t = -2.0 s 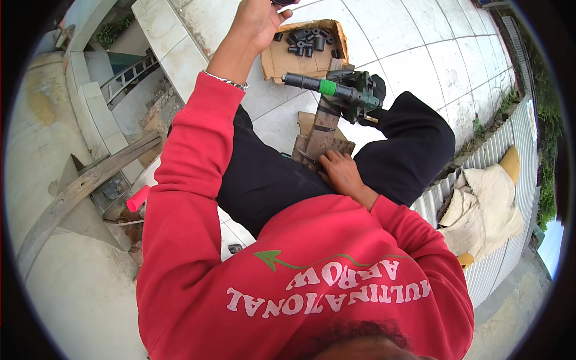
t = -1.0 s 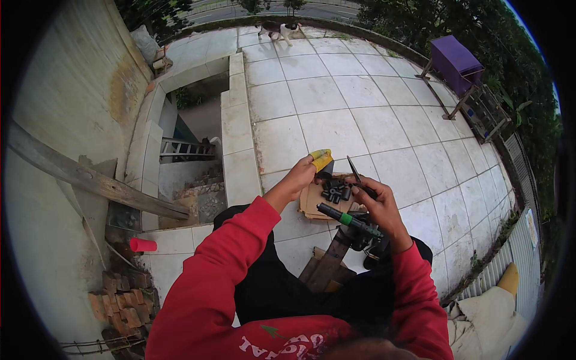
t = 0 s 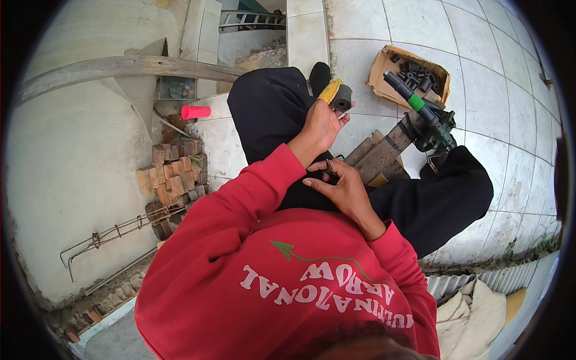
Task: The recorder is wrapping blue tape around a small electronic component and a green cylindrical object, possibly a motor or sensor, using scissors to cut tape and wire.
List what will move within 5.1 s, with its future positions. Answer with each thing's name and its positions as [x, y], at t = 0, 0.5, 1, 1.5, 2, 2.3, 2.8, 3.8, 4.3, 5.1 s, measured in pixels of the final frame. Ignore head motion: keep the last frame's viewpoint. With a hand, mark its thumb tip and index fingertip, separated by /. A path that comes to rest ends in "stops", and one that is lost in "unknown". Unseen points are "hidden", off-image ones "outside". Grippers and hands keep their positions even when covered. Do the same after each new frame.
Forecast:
black-handled scissors: [329, 169] [339, 157] [383, 101] [376, 117] [378, 98] [382, 98] [385, 99] [395, 94] [512, 136] [362, 167]
black cylindrical roller: [341, 99] [346, 129] [340, 57] [353, 63] [356, 69] [360, 74] [352, 75] [349, 73] [352, 75] [382, 74]
left hand: [331, 92]/[341, 87] [337, 124]/[347, 124] [325, 45]/[344, 45] [342, 46]/[356, 36] [352, 51]/[361, 36] [360, 57]/[371, 43] [344, 45]/[371, 53] [336, 48]/[363, 64] [352, 63]/[359, 64] [350, 23]/[356, 17]
right hand: [310, 182]/[314, 171] [335, 163]/[340, 157] [392, 128]/[372, 95] [373, 125]/[378, 101] [378, 123]/[385, 94] [382, 123]/[389, 94] [387, 122]/[397, 96] [391, 116]/[404, 91] [502, 133]/[512, 127] [371, 177]/[372, 169]

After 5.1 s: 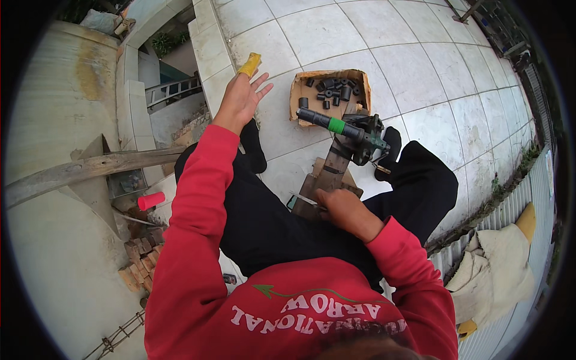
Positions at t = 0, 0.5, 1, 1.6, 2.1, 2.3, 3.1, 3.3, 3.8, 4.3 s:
black-handled scissors: [312, 202] [307, 209] [319, 170] [323, 140] [315, 135] [312, 139] [313, 139] [314, 139] [312, 139] [316, 143]
left hand: [250, 72]/[254, 63] [268, 61]/[280, 56] [314, 108]/[323, 108] [316, 101]/[322, 104] [307, 100]/[320, 104] [311, 104]/[320, 107] [319, 101]/[327, 85] [319, 99]/[326, 86] [319, 115]/[329, 97] [328, 118]/[336, 99]
right hand: [324, 208]/[322, 200] [329, 215]/[328, 210] [340, 195]/[340, 172] [345, 163]/[348, 139] [338, 155]/[341, 132] [336, 163]/[340, 139] [334, 162]/[339, 139] [334, 157]/[339, 136] stops

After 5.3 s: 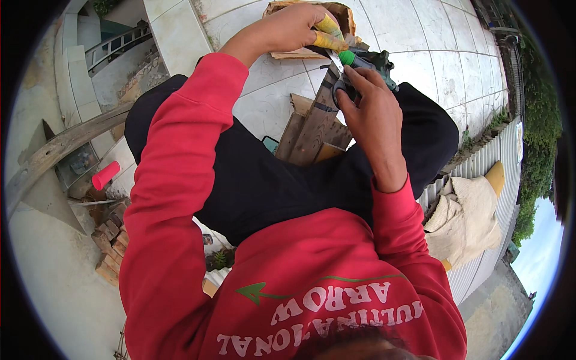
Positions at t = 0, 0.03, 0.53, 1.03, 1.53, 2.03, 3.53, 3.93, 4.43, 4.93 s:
black-handled scissors: [339, 72] [339, 71] [337, 62] [332, 66] [297, 153] [316, 150] stops
black cylindrical roller: hidden hidden hidden [323, 25] [323, 25] [323, 25] [326, 7] [323, 6] outside [257, 5]
left hand: [323, 34]/[339, 30] [321, 32]/[338, 28] [342, 35]/[339, 31] [326, 5]/outside outside outside outside outside outside outside
right hand: [343, 93]/[348, 71] [343, 93]/[348, 71] [342, 84]/[348, 66] [337, 96]/[336, 72] [317, 161]/[316, 158] [335, 25]/[334, 22] [361, 16]/outside [363, 2]/outside outside outside

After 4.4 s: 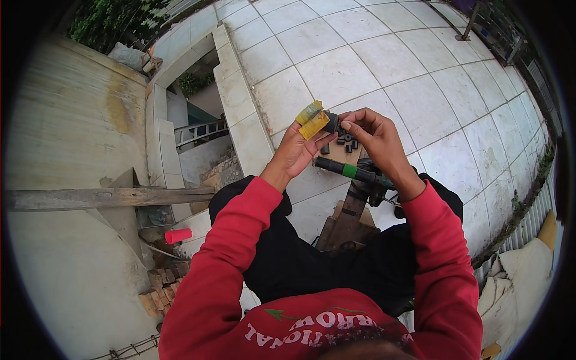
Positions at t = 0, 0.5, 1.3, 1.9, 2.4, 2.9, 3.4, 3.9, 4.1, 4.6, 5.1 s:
black cylindrical roller: [330, 122] [299, 130] hidden hidden hidden hidden hidden hidden hidden hidden hidden
left hand: [314, 118]/[320, 104] [287, 127]/[301, 125] [298, 137]/[298, 128] [302, 138]/[300, 128] [310, 163]/[309, 152] [339, 145]/[340, 134] [338, 149]/[346, 145] [328, 176]/[332, 169] [324, 179]/[326, 171] [324, 178]/[324, 167] [325, 174]/[324, 163]
right hand: [346, 125]/[343, 123] [335, 123]/[335, 124] [322, 135]/[325, 134] [326, 147]/[323, 143] [307, 185]/[314, 168] [337, 180]/[336, 171] [336, 175]/[336, 174] [340, 177]/[339, 176] [340, 176]/[341, 174] [335, 181]/[335, 174] [334, 180]/[335, 173]

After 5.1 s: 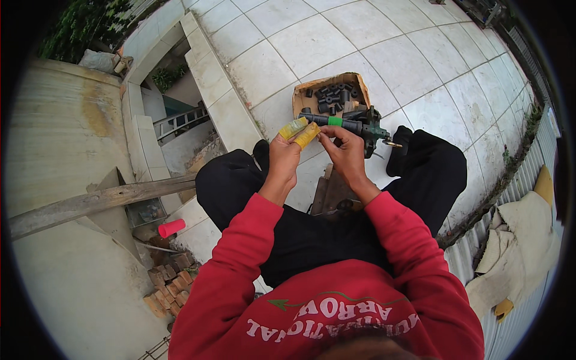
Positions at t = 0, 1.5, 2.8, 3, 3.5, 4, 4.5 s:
left hand: [311, 131]/[308, 121] [312, 133]/[314, 122] [311, 129]/[302, 118] [316, 128]/[306, 114] [322, 110]/[318, 103] [322, 112]/[320, 106] [327, 110]/[318, 105]
right hand: [321, 136]/[321, 129] [321, 133]/[316, 138] [320, 135]/[315, 135] [322, 134]/[318, 136] [326, 140]/[324, 141] [328, 144]/[328, 144] [328, 146]/[328, 145]

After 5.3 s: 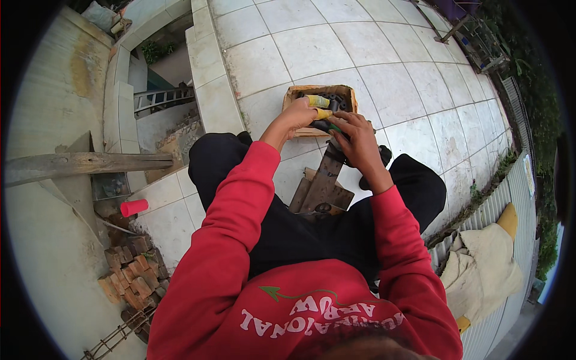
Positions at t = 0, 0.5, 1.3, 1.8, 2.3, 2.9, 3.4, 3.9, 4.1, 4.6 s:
left hand: [327, 114]/[329, 107] [311, 120]/[319, 113] [327, 137]/[322, 117] [321, 137]/[321, 119] [312, 136]/[317, 129] [318, 146]/[322, 145] [312, 154]/[315, 153] [313, 150]/[317, 149] [314, 148]/[318, 145] [313, 144]/[319, 143]
right hand: [334, 132]/[332, 119] [343, 125]/[331, 116] [371, 167]/[371, 160] [370, 162]/[372, 158] [375, 154]/[374, 152] [376, 155]/[374, 152] [372, 160]/[374, 156] [374, 157]/[376, 154] [375, 155]/[376, 152] [381, 139]/[381, 137]

